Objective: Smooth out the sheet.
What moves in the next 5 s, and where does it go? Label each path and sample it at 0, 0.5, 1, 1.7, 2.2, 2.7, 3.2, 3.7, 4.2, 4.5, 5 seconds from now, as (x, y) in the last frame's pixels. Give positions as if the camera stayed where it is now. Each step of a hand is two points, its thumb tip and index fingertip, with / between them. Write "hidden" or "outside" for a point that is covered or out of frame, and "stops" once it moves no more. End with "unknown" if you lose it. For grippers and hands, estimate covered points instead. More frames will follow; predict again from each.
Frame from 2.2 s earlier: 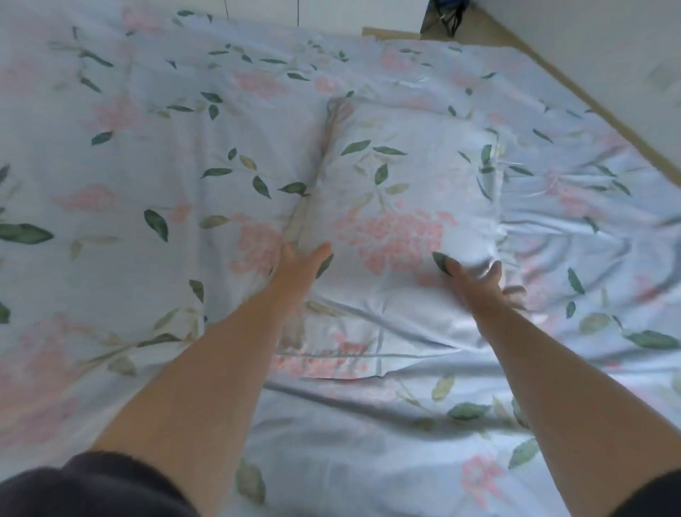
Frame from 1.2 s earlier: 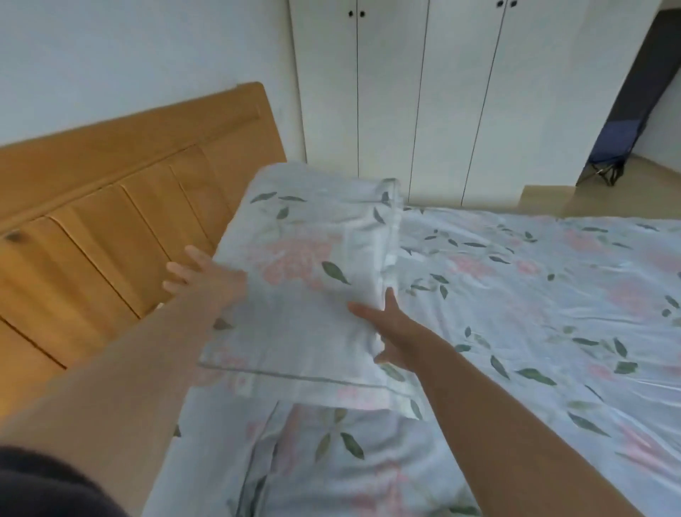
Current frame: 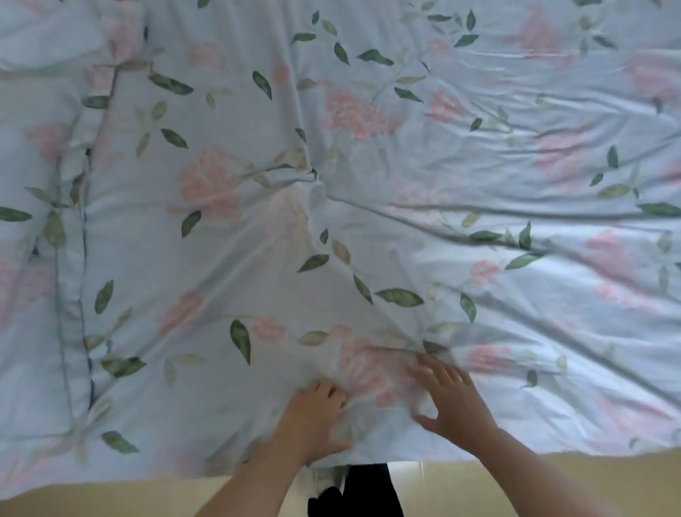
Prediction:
light blue floral bed sheet: (394, 181) (412, 224) (415, 248) (458, 228) (522, 235) (566, 205) (656, 227) outside stops
left hand: (348, 437)/(340, 403) (322, 467)/(336, 434) (353, 445)/(354, 455) (499, 422)/(493, 395) (561, 402)/(562, 407) (652, 375)/(639, 354) outside outside outside outside outside
right hand: (418, 437)/(415, 385) (482, 453)/(470, 425) (489, 459)/(481, 451) (605, 409)/(603, 376) (663, 409)/(637, 393) outside outside outside outside outside outside

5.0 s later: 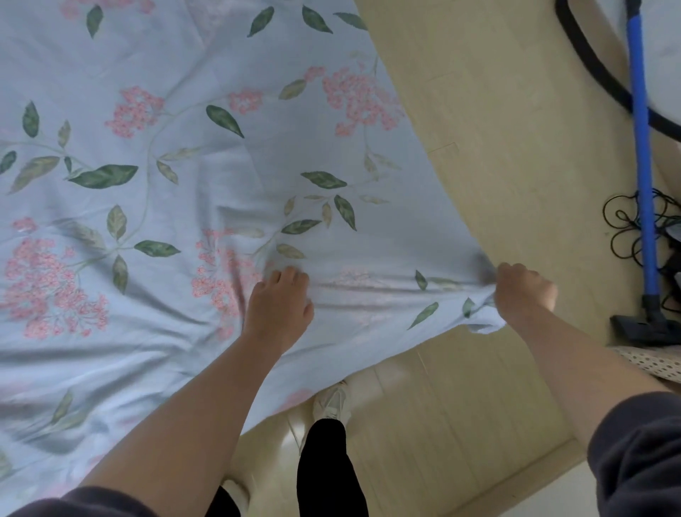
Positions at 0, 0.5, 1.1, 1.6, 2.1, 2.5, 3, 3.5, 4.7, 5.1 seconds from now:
light blue floral bed sheet: (191, 192) (194, 194) (197, 196) (192, 203) (179, 189) (137, 175) (103, 212) outside outside outside
left hand: (306, 295)/(298, 283) (315, 349)/(305, 307) (330, 316)/(341, 313) (331, 325)/(330, 324) (322, 312)/(315, 261) (269, 329)/(270, 282) (208, 402)/(190, 395) (90, 495)/(107, 483) outside outside
right hand: (512, 287)/(507, 276) (464, 282)/(471, 259) (511, 294)/(504, 286) (508, 307)/(502, 300) (457, 282)/(470, 237) (363, 289)/(339, 230) (317, 361)/(274, 328) (111, 440)/(72, 432) outside outside

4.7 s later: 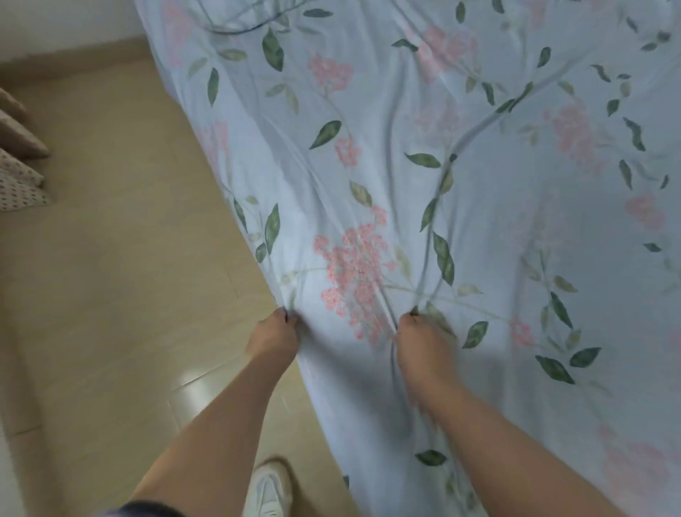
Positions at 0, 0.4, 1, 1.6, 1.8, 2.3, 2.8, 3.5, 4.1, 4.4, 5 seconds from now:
light blue floral bed sheet: (479, 203) (584, 236) outside outside outside outside outside outside outside outside outside
left hand: (290, 314)/(286, 328) (348, 330)/(331, 308) outside outside outside outside outside outside outside outside outside
right hand: (411, 333)/(407, 326) (486, 420)/(478, 405) outside outside outside outside outside outside outside outside outside

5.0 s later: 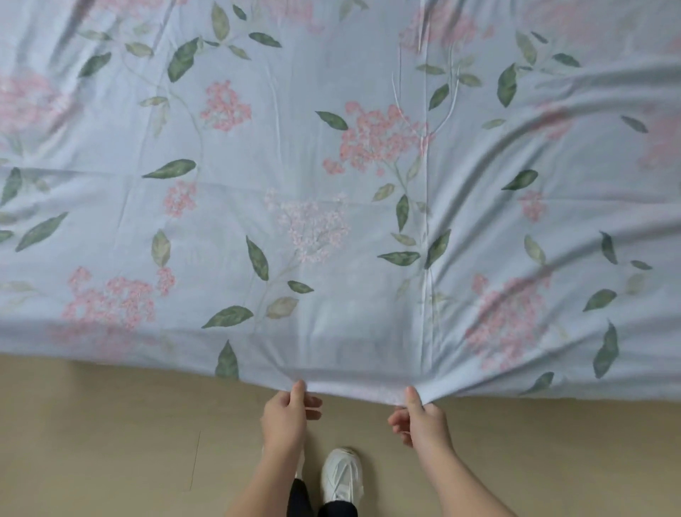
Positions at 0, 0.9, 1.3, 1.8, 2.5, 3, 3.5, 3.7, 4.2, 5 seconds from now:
light blue floral bed sheet: (340, 176) (395, 167) (433, 190) (493, 201) (543, 100) (600, 53) (651, 121) (658, 140) (673, 178) outside
left hand: (301, 384)/(315, 401) (362, 378)/(363, 396) (457, 380)/(442, 393) (514, 399)/(527, 415) (574, 295)/(552, 284) (634, 233)/(626, 198) outside outside outside outside
right hand: (406, 392)/(395, 414) (482, 376)/(478, 382) (600, 367)/(562, 383) (634, 409)/(636, 423) (666, 313)/(647, 291) outside outside outside outside outside

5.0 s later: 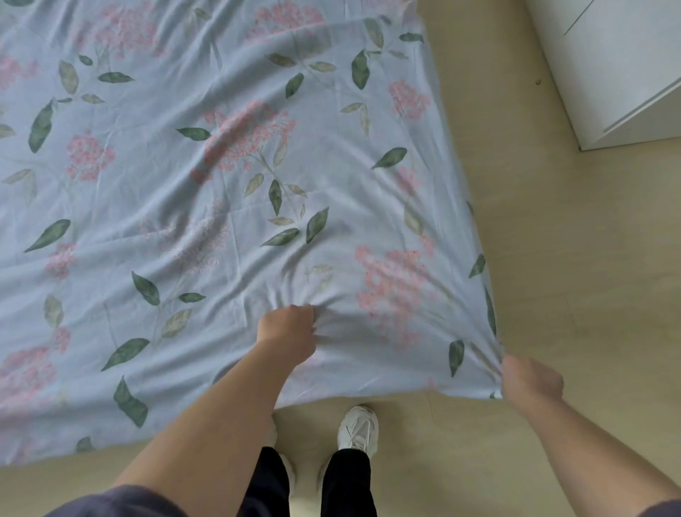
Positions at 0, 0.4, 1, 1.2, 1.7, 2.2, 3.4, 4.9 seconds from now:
light blue floral bed sheet: (223, 197) (235, 198) (251, 201) (246, 195) (186, 193) (137, 206) (110, 218) (45, 248)
left hand: (304, 326)/(307, 319) (348, 325)/(344, 296) (346, 319)/(361, 317) (356, 324)/(357, 317) (232, 382)/(226, 346) (194, 419)/(200, 416) (157, 424)/(154, 400) (65, 392)/(63, 395)
right hand: (517, 377)/(511, 374) (517, 390)/(511, 384) (509, 372)/(504, 370) (506, 377)/(500, 379) (354, 371)/(350, 346) (281, 375)/(281, 373) (232, 387)/(257, 366) (138, 366)/(143, 369)

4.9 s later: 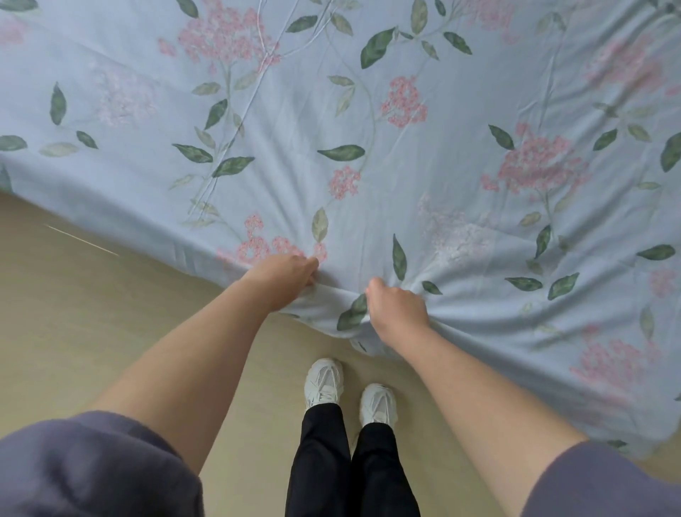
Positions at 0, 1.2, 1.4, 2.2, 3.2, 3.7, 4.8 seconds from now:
light blue floral bed sheet: (372, 149) (277, 121) (285, 126) (220, 75) (157, 64) (124, 45) (14, 7)
left hand: (310, 272)/(303, 273) (225, 212)/(214, 216) (228, 233)/(218, 235) (89, 208)/(101, 195) (124, 187)/(114, 193) (17, 186)/(23, 160) outside
right hand: (380, 289)/(376, 291) (267, 236)/(274, 246) (259, 251)/(270, 262) (158, 229)/(171, 206) (152, 199)/(168, 215) (61, 196)/(88, 186) (16, 113)/(39, 135)

